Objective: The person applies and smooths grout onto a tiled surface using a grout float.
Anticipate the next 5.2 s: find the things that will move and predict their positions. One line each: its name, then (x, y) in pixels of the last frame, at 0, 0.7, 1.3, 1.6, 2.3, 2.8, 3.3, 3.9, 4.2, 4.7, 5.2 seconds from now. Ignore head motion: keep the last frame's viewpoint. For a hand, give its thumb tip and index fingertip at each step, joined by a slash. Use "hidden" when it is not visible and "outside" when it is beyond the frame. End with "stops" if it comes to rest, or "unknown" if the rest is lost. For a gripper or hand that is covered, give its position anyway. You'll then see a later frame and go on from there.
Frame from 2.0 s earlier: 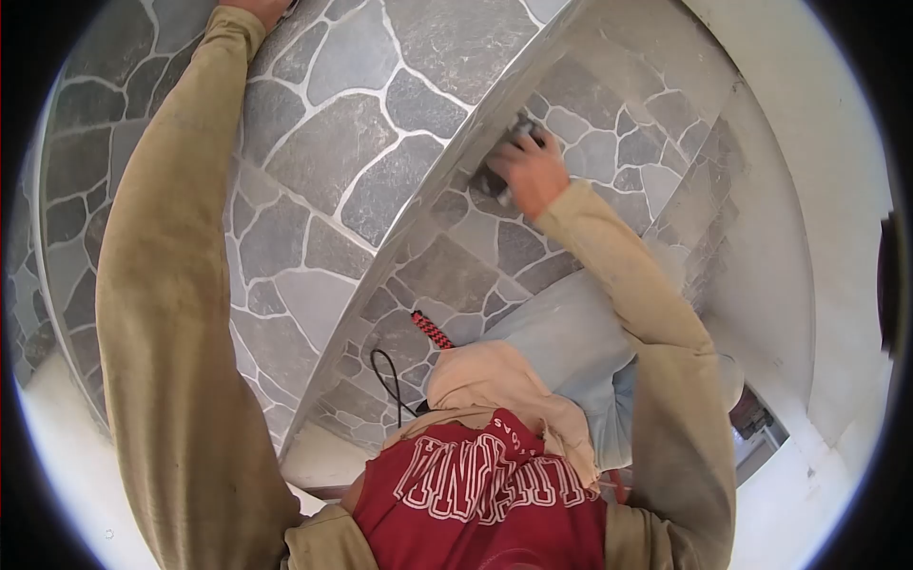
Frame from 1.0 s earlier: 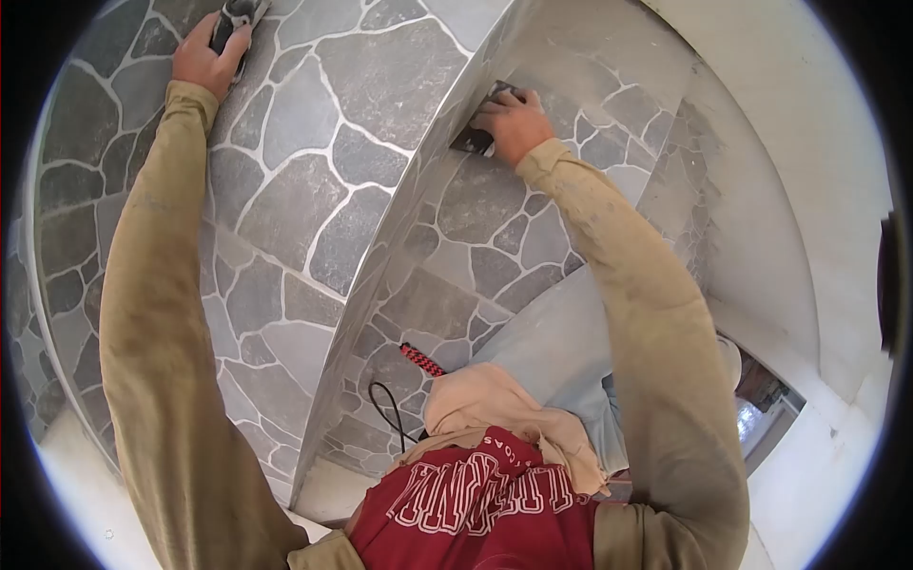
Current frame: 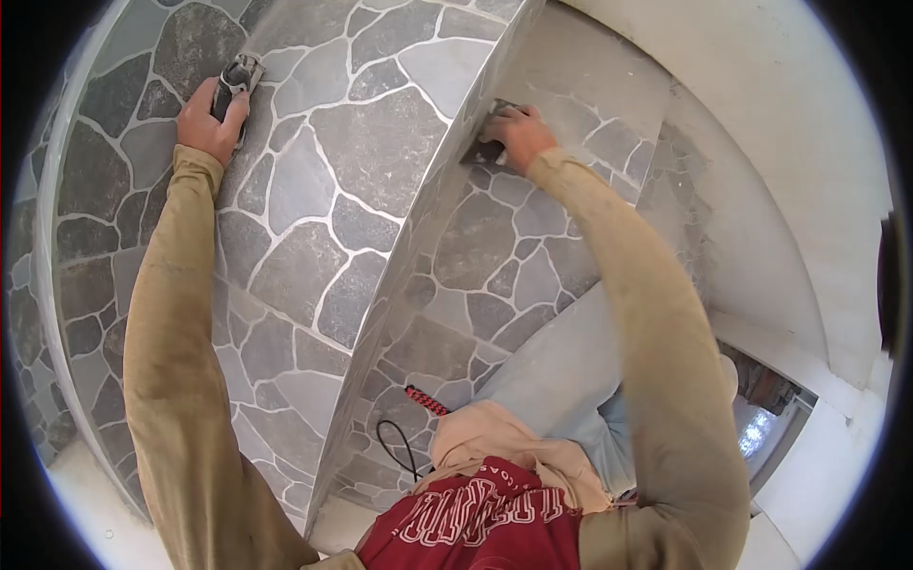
black grout scraper with pale handle: (491, 134) (534, 158) (429, 275) (446, 231) (500, 157) (505, 120) (520, 128) (470, 225) (553, 107) (667, 171) (507, 166)
black and white striped rag: (237, 85) (239, 87) (239, 85) (238, 84) (239, 85) (238, 85) (237, 86) (238, 82) (238, 84) (238, 84) (272, 32)
left hand: (242, 94)/(232, 86) (243, 95)/(233, 82) (245, 93)/(232, 81) (245, 92)/(233, 83) (243, 93)/(232, 88) (243, 92)/(233, 87) (243, 90)/(233, 84) (243, 92)/(232, 85) (242, 95)/(231, 88) (242, 91)/(234, 81) (273, 42)/(263, 31)
right hand: (502, 155)/(491, 149) (541, 188)/(543, 175) (431, 270)/(443, 258) (451, 227)/(460, 211) (496, 153)/(506, 157) (498, 112)/(508, 116) (522, 118)/(533, 114) (485, 230)/(484, 219) (551, 114)/(560, 105) (658, 176)/(663, 172) (516, 168)/(526, 153)

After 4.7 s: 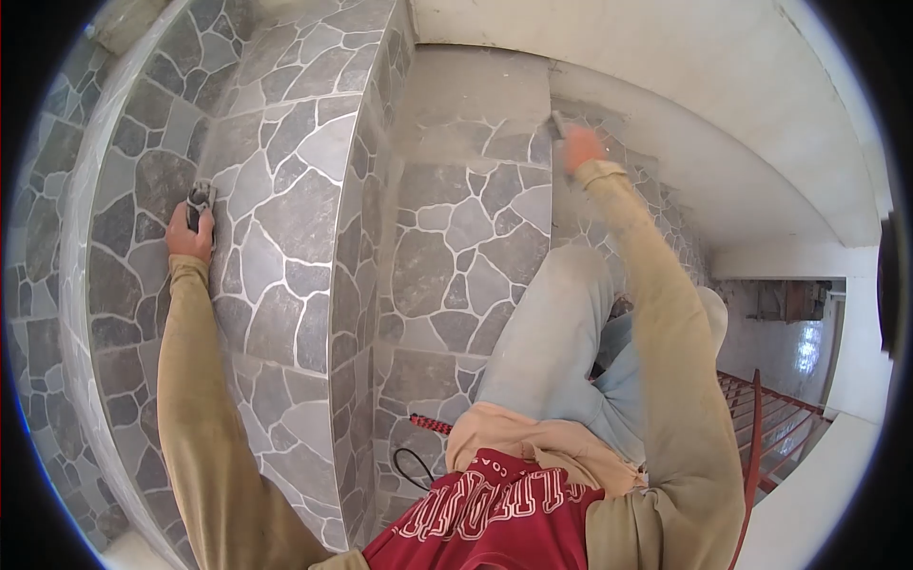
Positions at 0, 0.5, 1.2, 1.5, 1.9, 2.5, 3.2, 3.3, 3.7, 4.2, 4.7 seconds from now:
black grout scraper with pale handle: (561, 140) (426, 200) (546, 124) (583, 159) (620, 200) (644, 200) (628, 198) (634, 195) (626, 200) (680, 208) (665, 199)
black and white striped rag: (200, 204) (211, 159) (207, 158) (222, 150) (413, 371) (410, 368) (413, 321) (414, 294) (424, 187) (423, 190) (430, 315)
left hand: (204, 208)/(197, 202) (215, 167)/(205, 160) (214, 163)/(202, 158) (235, 159)/(223, 158) (415, 392)/(407, 356) (418, 387)/(402, 349) (427, 335)/(402, 300) (427, 312)/(401, 278) (438, 214)/(413, 183) (430, 202)/(411, 178) (425, 324)/(425, 290)
right hand: (553, 148)/(559, 143) (432, 197)/(439, 182) (546, 130)/(549, 125) (592, 153)/(593, 141) (635, 190)/(640, 181) (657, 192)/(660, 190) (639, 192)/(652, 197) (646, 191)/(661, 198) (641, 189)/(653, 195) (691, 206)/(699, 213) (676, 192)/(681, 197)

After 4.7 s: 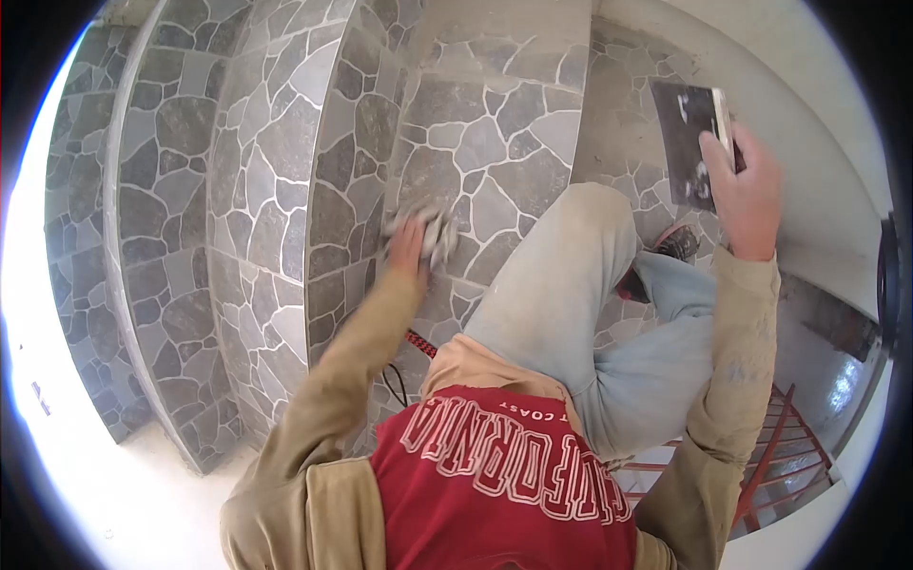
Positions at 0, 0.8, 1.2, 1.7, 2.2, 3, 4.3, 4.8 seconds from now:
black grout scraper with pale handle: (692, 142) (643, 126) (638, 110) (647, 101) (616, 83) (693, 108) (688, 130) (609, 87)
black and white striped rag: (428, 235) (408, 255) (405, 264) (400, 228) (408, 243) (412, 213) (439, 266) (515, 104)
left hand: (425, 244)/(423, 210) (420, 284)/(396, 250) (416, 288)/(394, 257) (415, 259)/(389, 233) (417, 268)/(395, 234) (422, 237)/(400, 203) (442, 284)/(446, 246) (488, 135)/(523, 105)
right hand: (706, 136)/(716, 145) (651, 112)/(669, 115) (648, 95)/(664, 103) (667, 85)/(670, 102) (630, 62)/(647, 66) (710, 98)/(725, 100) (709, 125)/(718, 136) (631, 82)/(646, 88)

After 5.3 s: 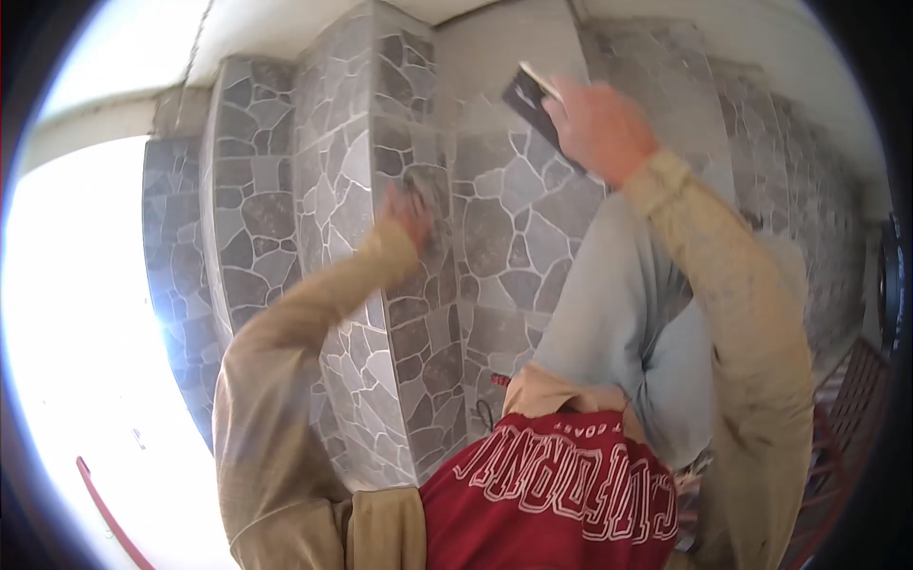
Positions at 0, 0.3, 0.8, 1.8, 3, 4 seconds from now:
black grout scraper with pale handle: (539, 111) (570, 88) (594, 66) (593, 78) (443, 196) (455, 182)
black and white striped rag: (418, 197) (429, 199) (425, 92) (352, 13) (305, 166) hidden
left hand: (415, 238)/(425, 210) (432, 230)/(433, 209) (430, 114)/(435, 102) (357, 45)/(364, 19) (326, 142)/(325, 122) (326, 137)/(324, 121)
right hand: (550, 102)/(563, 92) (586, 88)/(596, 77) (623, 74)/(626, 74) (610, 72)/(618, 71) (437, 193)/(445, 193) (449, 176)/(460, 177)

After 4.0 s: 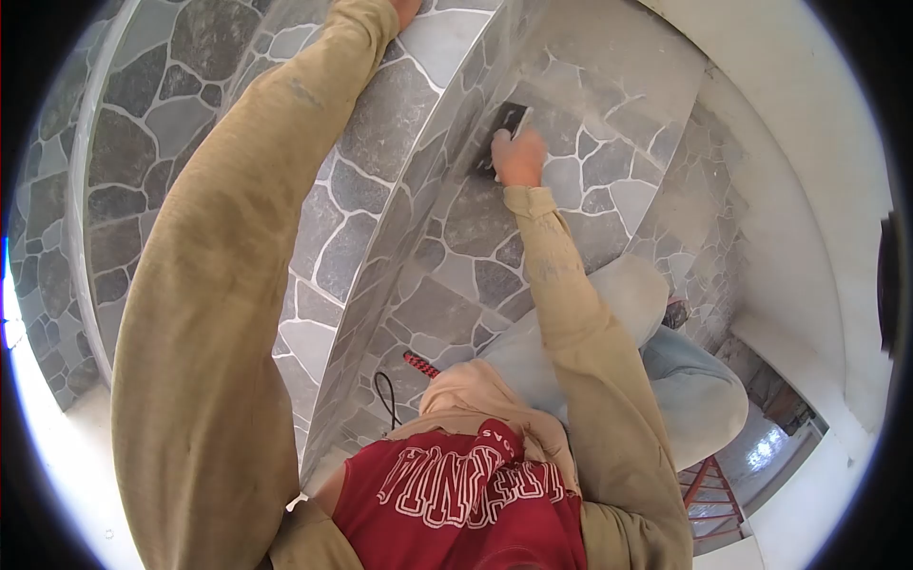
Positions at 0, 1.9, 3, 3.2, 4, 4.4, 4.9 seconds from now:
black grout scraper with pale handle: (501, 137) (561, 135) (579, 61) (635, 176) (753, 280) (786, 278) (783, 291)
black and white striped rag: hidden hidden outside outside (494, 195) outside (538, 237)
left hand: outside outside outside outside (476, 228)/(492, 188) outside (512, 254)/(555, 231)
right hand: (502, 128)/(507, 134) (560, 129)/(564, 129) (589, 82)/(589, 77) (647, 202)/(643, 169) (754, 294)/(758, 292) (788, 286)/(789, 289) (782, 303)/(780, 308)

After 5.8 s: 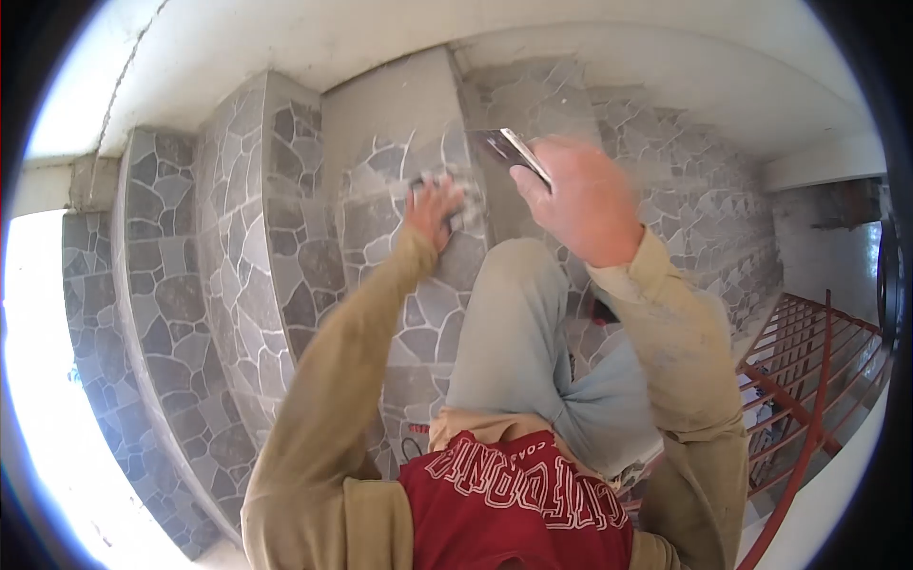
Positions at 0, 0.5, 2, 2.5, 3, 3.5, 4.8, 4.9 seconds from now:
black grout scraper with pale handle: (514, 155) (585, 169) (519, 153) (513, 181) (580, 105) (441, 160) (415, 201) (419, 203)
black and white striped rag: (447, 201) (420, 320) (382, 104) (404, 294) (388, 194) hidden (211, 211) (210, 210)
left hand: (441, 223)/(461, 190) (415, 333)/(432, 314) (381, 123)/(386, 95) (414, 317)/(414, 281) (408, 217)/(399, 185) (184, 118)/(179, 94) (213, 222)/(204, 207) (211, 222)/(202, 208)
right hand: (524, 173)/(537, 169) (590, 179)/(610, 186) (520, 155)/(537, 152) (523, 193)/(534, 186) (580, 103)/(589, 102) (449, 158)/(428, 145) (418, 202)/(415, 191) (424, 203)/(422, 193)

